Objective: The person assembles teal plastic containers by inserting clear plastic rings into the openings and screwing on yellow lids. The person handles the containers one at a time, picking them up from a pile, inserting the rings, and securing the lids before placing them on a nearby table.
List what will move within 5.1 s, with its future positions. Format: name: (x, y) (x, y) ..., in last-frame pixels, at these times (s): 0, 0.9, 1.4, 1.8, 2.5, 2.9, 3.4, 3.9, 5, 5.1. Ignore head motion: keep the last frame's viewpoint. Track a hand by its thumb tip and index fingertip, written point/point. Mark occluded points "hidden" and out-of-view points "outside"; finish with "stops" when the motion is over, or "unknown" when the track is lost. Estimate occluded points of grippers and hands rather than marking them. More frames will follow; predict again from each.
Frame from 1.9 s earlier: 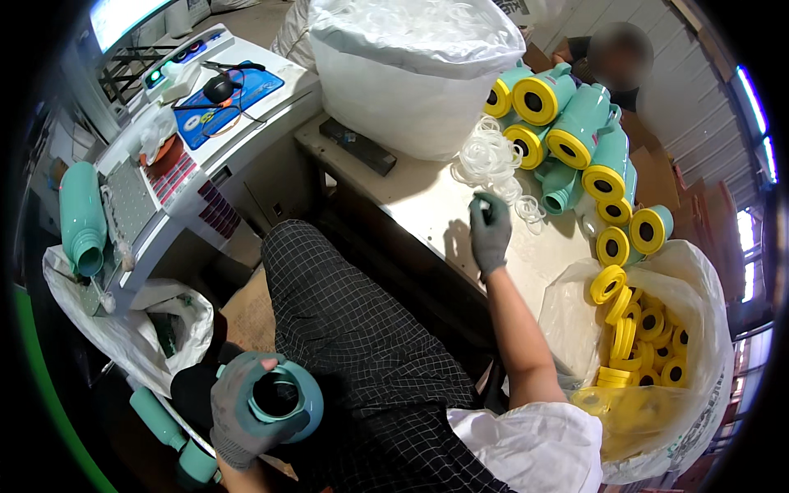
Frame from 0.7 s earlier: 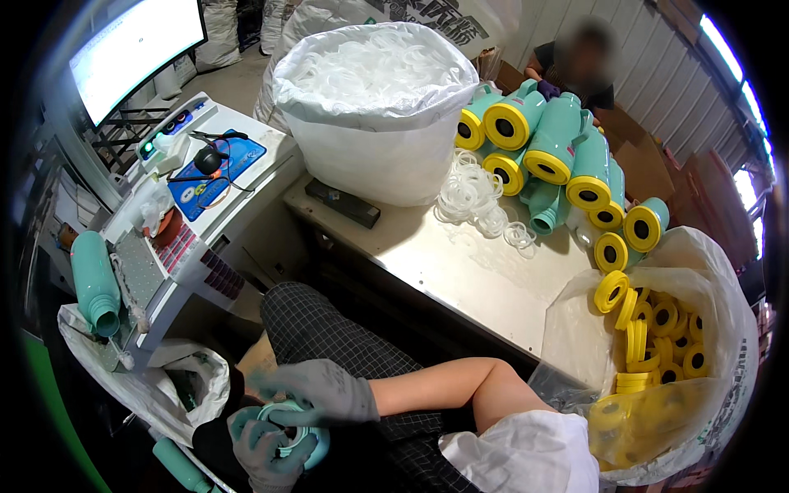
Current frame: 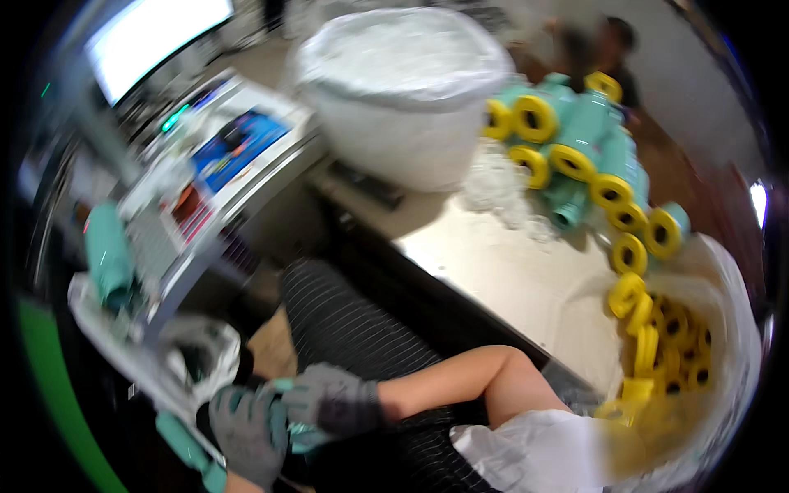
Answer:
teal plastic container: (293, 422) (315, 414) (367, 330) (372, 283) (369, 291) (369, 296) (366, 278) (279, 209) (110, 251) (110, 251)
teal plastic container: (108, 255) (108, 255) (108, 255) (108, 255) (108, 255) (108, 255) (108, 255) (104, 332) (220, 420) (238, 429)
small red and white sticker: hidden hidden hidden hidden (238, 274) (311, 294) (330, 262) (219, 201) hidden hidden
left hand: (284, 416)/(268, 398) (286, 390)/(264, 356) (251, 291)/(236, 279) (244, 262)/(223, 254) (242, 285)/(236, 283) (300, 301)/(305, 296) (196, 308)/(161, 298) (158, 364)/(113, 361) (252, 419)/(220, 399) (250, 416)/(218, 395)
right hand: (301, 435)/(296, 415) (340, 428)/(338, 404) (445, 320)/(426, 304) (424, 339)/(446, 283) (413, 351)/(436, 294) (416, 359)/(434, 302) (425, 323)/(439, 270) (317, 258)/(336, 195) (185, 443)/(129, 430) (205, 462)/(148, 453)

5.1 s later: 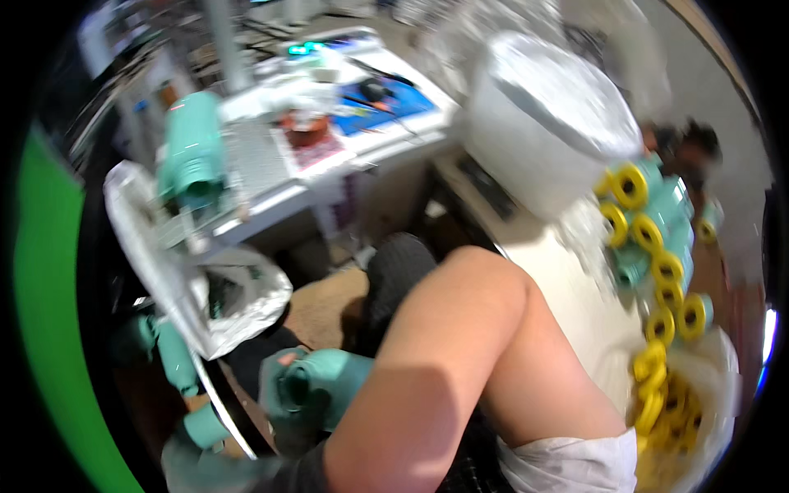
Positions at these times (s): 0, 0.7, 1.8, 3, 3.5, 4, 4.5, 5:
teal plastic container: (327, 385) (378, 375) (416, 337) (452, 371) (458, 334) (696, 280) hidden hidden
yellow lid: hidden hidden (547, 296) (575, 355) (557, 305) (671, 295) hidden hidden
left hand: (333, 373)/(297, 340) (354, 356)/(339, 315) (321, 345)/(334, 324) (322, 360)/(328, 344) (360, 355)/(347, 321) (383, 349)/(382, 335) (287, 365)/(260, 362) (211, 402)/(219, 425)
right hand: (259, 411)/(191, 384) (506, 392)/(491, 352) (494, 331)/(506, 285) (573, 289)/(509, 252) (535, 321)/(519, 307) (688, 300)/(686, 291) (570, 287)/(572, 274) (458, 307)/(456, 290)

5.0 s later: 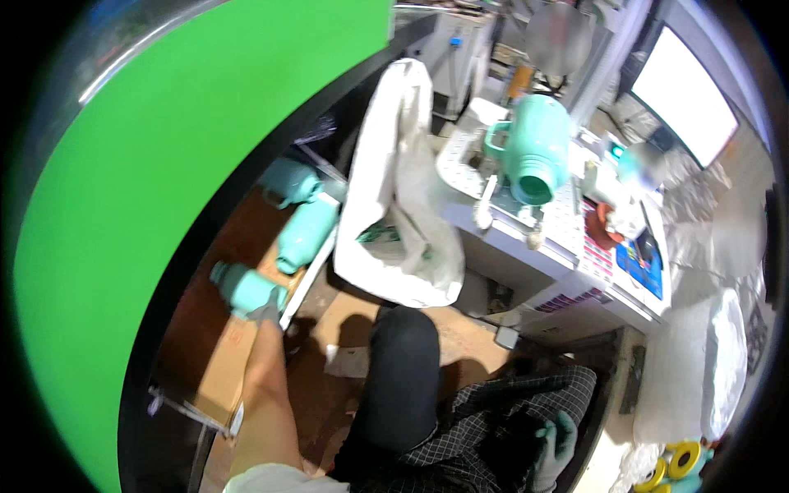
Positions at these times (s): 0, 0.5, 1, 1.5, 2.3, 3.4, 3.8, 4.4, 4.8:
teal plastic container: (249, 291) (315, 350) (472, 474) (451, 457) (449, 473) (503, 469) (502, 466) (508, 467) (498, 461)
clear plastic ring: hidden hidden hidden hidden hidden (643, 458) (633, 461) (629, 458) (537, 428)
teal plastic sprue: hidden hidden (490, 488) (534, 480) (609, 454) hidden hidden hidden hidden
left hand: (268, 289)/(250, 308) (317, 416)/(295, 357) outside/(518, 450) outside/(542, 448) outside/(520, 469) (484, 482)/(537, 452) (488, 477)/(534, 450) (502, 481)/(543, 446) (503, 475)/(537, 443)
right hand: (553, 427)/(561, 414) (458, 426)/(474, 370) outside/(495, 442) outside/(500, 486) (581, 463)/(605, 441) (629, 462)/(632, 458) (633, 459)/(631, 461) (625, 460)/(627, 460) (514, 461)/(532, 448)

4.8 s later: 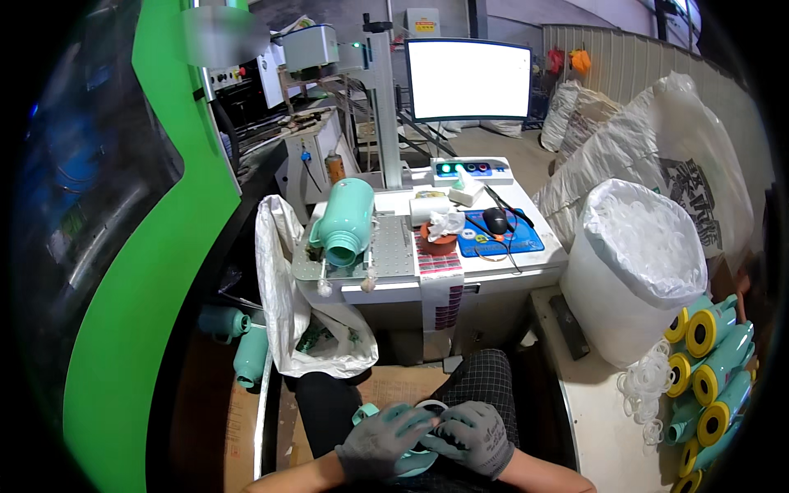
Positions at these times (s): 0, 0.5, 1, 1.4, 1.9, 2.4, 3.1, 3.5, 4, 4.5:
teal plastic container: (401, 444) (405, 449) (389, 444) (398, 444) (466, 450) (527, 390) (518, 398) (516, 403) (522, 396) (495, 319)
clear plastic ring: (430, 409) (412, 428) hidden hidden hidden hidden hidden hidden hidden hidden
small red and white sticker: hidden hidden hidden hidden hidden hidden (443, 326) (493, 378) (520, 366) (482, 282)
left hand: (430, 458)/(434, 420) (407, 449)/(410, 435) (378, 424)/(379, 415) (396, 423)/(397, 410) (466, 432)/(466, 401) (449, 327)/(438, 311) (439, 335)/(436, 327) (480, 375)/(485, 377) (429, 367)/(412, 363) (342, 268)/(348, 238)
right hand: (428, 442)/(439, 427) (408, 469)/(409, 441) (374, 461)/(385, 445) (391, 466)/(410, 452) (512, 475)/(507, 457) (526, 454)/(574, 417) (506, 464)/(558, 430) (502, 467)/(552, 431) (525, 454)/(566, 421) (534, 367)/(558, 333)

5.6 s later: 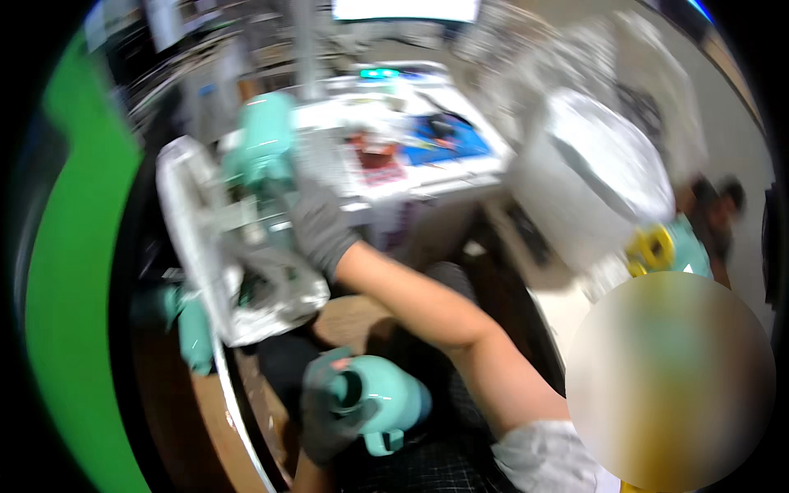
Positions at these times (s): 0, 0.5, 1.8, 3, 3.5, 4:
teal plastic container: (380, 398) (397, 391) (376, 354) (430, 363) (664, 307) (685, 305)
yellow lid: hidden hidden (493, 336) (486, 323) (621, 329) (677, 326)
left hand: (379, 406)/(342, 359) (358, 375)/(343, 324) (291, 375)/(300, 363) (333, 387)/(322, 368) (457, 388)/(447, 333) (437, 373)/(415, 338)
right hand: (284, 223)/(275, 184) (590, 339)/(607, 332) (506, 339)/(511, 322) (500, 345)/(489, 322) (652, 347)/(642, 324) (681, 309)/(676, 300)

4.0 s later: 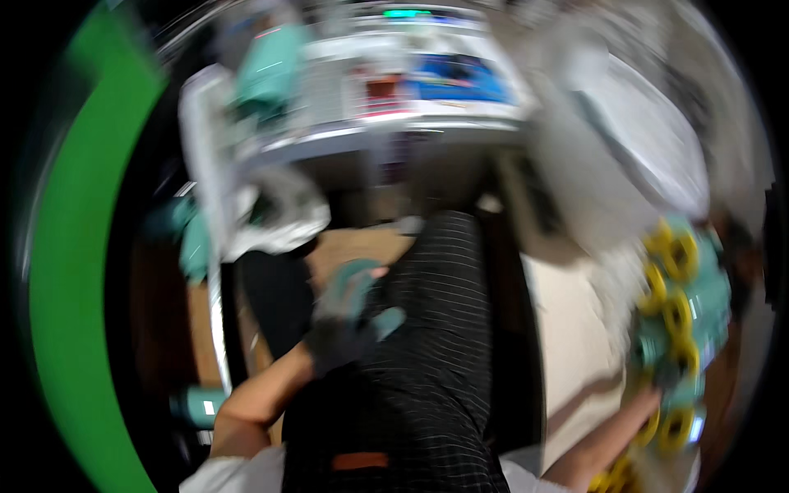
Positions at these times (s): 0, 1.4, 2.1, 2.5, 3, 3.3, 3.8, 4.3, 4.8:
teal plastic container: (195, 246) (339, 323) (359, 337) (327, 336) (313, 334) (347, 324) (341, 330) (282, 313) (257, 285)
teal plastic sprue: hidden (393, 295) (474, 300) (520, 302) (406, 297) (348, 292) (277, 283) (277, 283) (271, 287)
left hand: (392, 315)/(374, 270) (370, 349)/(342, 284) (440, 383)/(468, 317) (386, 382)/(394, 316) (386, 381)/(385, 325) (377, 353)/(375, 295) (301, 311)/(291, 300) (303, 301)/(288, 298) (308, 294)/(290, 292)
right hand: (692, 342)/(690, 330) (396, 323)/(394, 295) (455, 367)/(454, 353) (459, 289)/(455, 270) (313, 215)/(319, 199) (467, 304)/(465, 295) (449, 322)/(461, 294) (450, 328)/(474, 298) (444, 310)/(456, 287)

